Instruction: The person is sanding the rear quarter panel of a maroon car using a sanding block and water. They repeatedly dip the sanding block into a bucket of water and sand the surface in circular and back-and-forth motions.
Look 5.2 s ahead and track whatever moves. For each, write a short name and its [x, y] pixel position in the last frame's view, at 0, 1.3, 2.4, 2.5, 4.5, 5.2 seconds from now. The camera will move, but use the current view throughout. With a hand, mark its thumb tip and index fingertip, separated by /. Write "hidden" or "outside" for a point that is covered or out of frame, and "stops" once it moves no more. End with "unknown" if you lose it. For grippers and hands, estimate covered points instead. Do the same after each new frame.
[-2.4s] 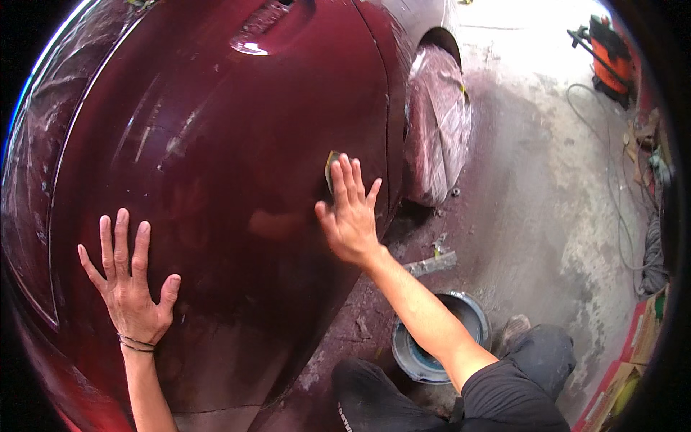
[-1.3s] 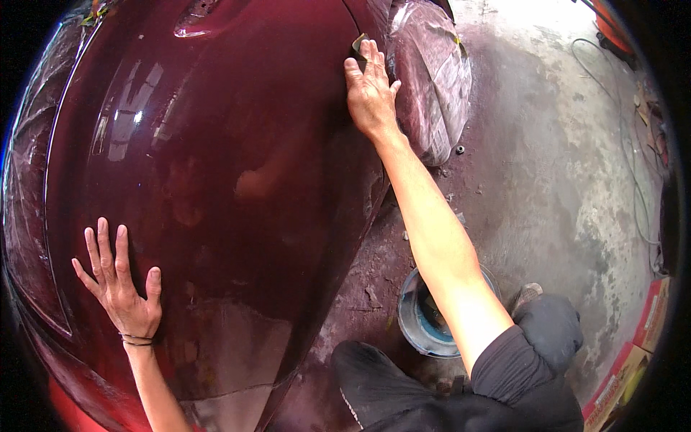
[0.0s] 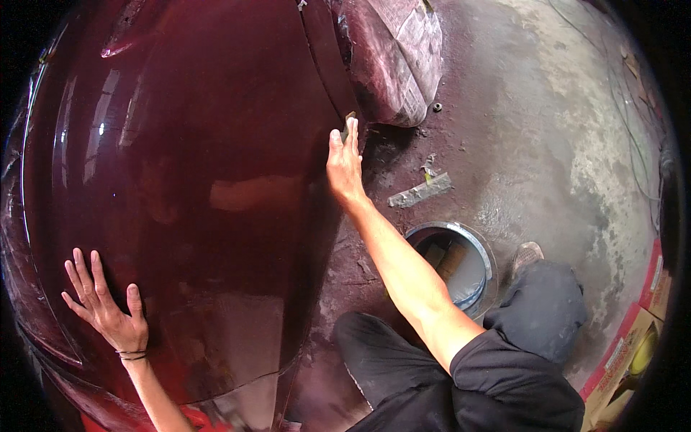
gray and yellow sanding block: [349, 125] [271, 228] [421, 184] [430, 188] [433, 192] [439, 182]
left hand: [128, 282]/[95, 251] [104, 273]/[78, 254] unknown
right hand: [335, 131]/[354, 118] [269, 235]/[270, 196] [423, 195]/[419, 171] [430, 200]/[429, 176] [433, 203]/[429, 182] [441, 193]/[435, 187]

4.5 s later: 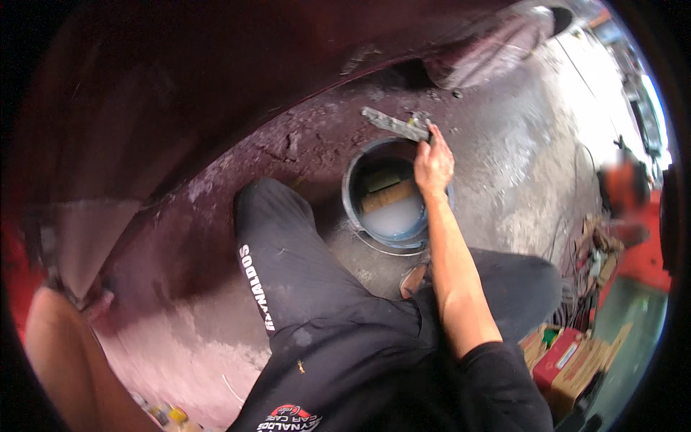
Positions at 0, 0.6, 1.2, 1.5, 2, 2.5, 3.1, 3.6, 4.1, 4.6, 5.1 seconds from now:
gray and yellow sanding block: [429, 135] [435, 134] [441, 132] [442, 134] [431, 139] [423, 134] [425, 137] [425, 135] [426, 168] [402, 112] [351, 27]
left hand: outside [497, 429]/[527, 397] [514, 421]/[543, 397] [501, 414]/[527, 393] [285, 344]/[275, 333] [270, 320]/[270, 316] [326, 334]/[329, 330] [339, 349]/[343, 346] [320, 358]/[329, 356] [117, 104]/[126, 108] unknown
right hand: [422, 142]/[432, 127] [424, 142]/[421, 135] [434, 139]/[442, 124] [438, 140]/[444, 125] [425, 149]/[431, 132] [416, 151]/[428, 133] [419, 148]/[429, 130] [421, 144]/[428, 129] [426, 164]/[425, 163] [370, 205]/[374, 205] [310, 45]/[361, 27]

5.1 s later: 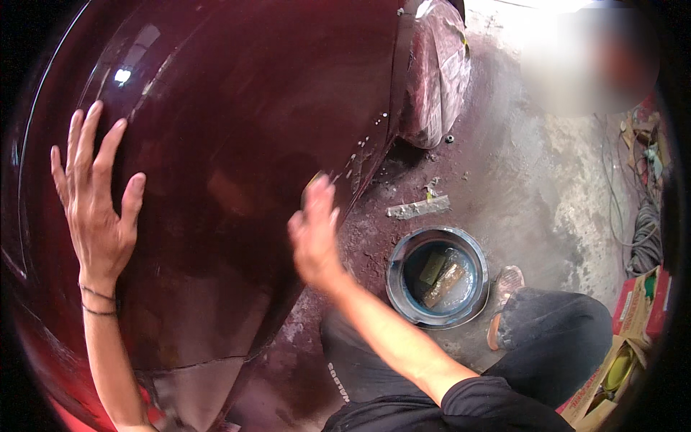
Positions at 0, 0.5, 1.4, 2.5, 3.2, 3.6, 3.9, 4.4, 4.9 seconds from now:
gray and yellow sanding block: [314, 190] [306, 176] [341, 22] [271, 91] [204, 141] [184, 84] [219, 9] [228, 62] [242, 92]
left hand: [128, 170]/[120, 119] [131, 173]/[125, 121] [132, 173]/[127, 125] [117, 169]/[127, 125] [93, 271]/[70, 246] [91, 272]/[69, 246] [98, 263]/[77, 237] [90, 270]/[71, 244] [97, 279]/[74, 253]
right hand: [298, 221]/[320, 184] [298, 201]/[313, 160] [311, 66]/[322, 30] [269, 147]/[258, 106] [242, 169]/[200, 131] [219, 113]/[179, 66] [217, 42]/outside [253, 85]/[237, 38] [261, 130]/[246, 71]

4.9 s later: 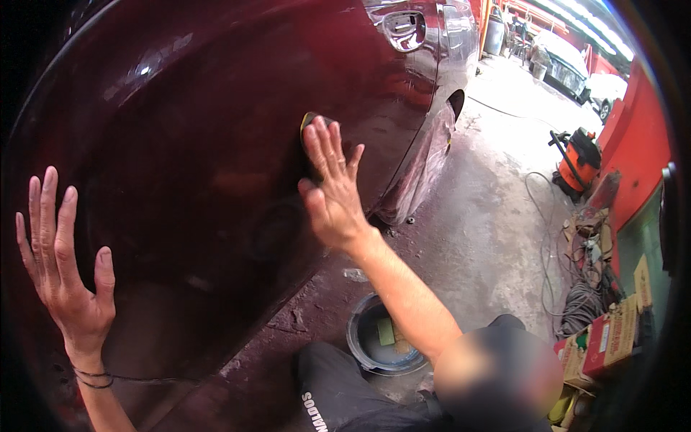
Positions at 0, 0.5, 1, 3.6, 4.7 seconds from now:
gray and yellow sanding block: [312, 131] [327, 112] [340, 139] [419, 296] [321, 50]
left hand: [81, 241]/[72, 193] [87, 247]/[68, 190] [88, 243]/[70, 185] [103, 233]/[95, 187] [94, 226]/[84, 173]
right hand: [313, 170]/[324, 115] [327, 136]/[343, 95] [345, 153]/[361, 120] [428, 293]/[427, 292] [321, 90]/[325, 55]

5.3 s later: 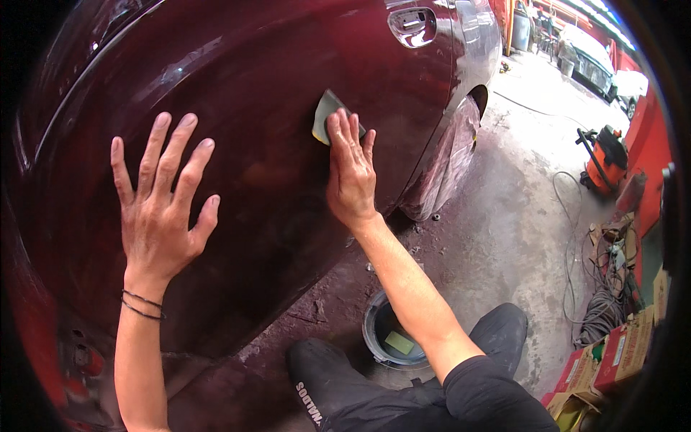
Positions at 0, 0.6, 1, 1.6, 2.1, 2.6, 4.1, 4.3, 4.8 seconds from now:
gray and yellow sanding block: [331, 118] [381, 95] [374, 121] [431, 104] [404, 139] [363, 181] [409, 162] [412, 179] [405, 187]
left hand: [199, 195]/[209, 142] [191, 197]/[203, 144] [191, 194]/[201, 142] [194, 189]/[199, 135] [190, 180]/[202, 129] [193, 181]/[202, 135] [204, 201]/[214, 150] [203, 196]/[216, 148] [204, 191]/[211, 143]
right hand: [351, 138]/[347, 105] [384, 128]/[386, 97] [379, 144]/[391, 112] [416, 135]/[426, 109] [379, 173]/[394, 147] [350, 213]/[365, 185] [392, 184]/[410, 167] [392, 194]/[405, 180] [382, 204]/[397, 189]

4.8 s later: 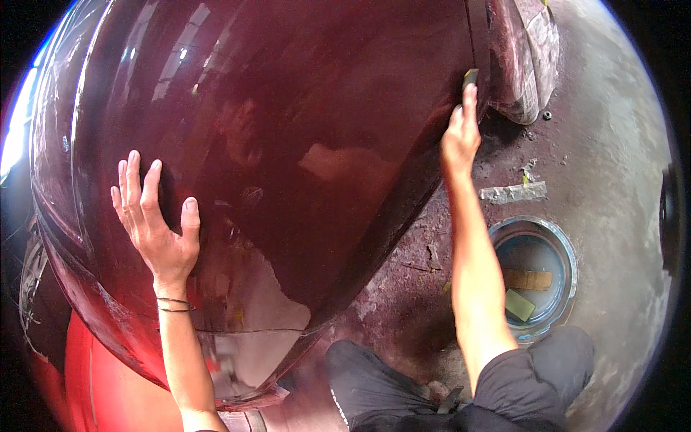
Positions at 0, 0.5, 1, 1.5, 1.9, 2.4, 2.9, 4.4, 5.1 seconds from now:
gray and yellow sanding block: [470, 84] [456, 98] [456, 99] [460, 86] [451, 46] [457, 18] [480, 60] [407, 203] [425, 146]
right hand: [449, 115]/[461, 91] [443, 133]/[451, 107] [440, 129]/[452, 107] [443, 119]/[458, 93] [436, 78]/[452, 53] [455, 55]/[462, 34] [472, 71]/[481, 55] [394, 224]/[409, 202] [405, 180]/[420, 154]

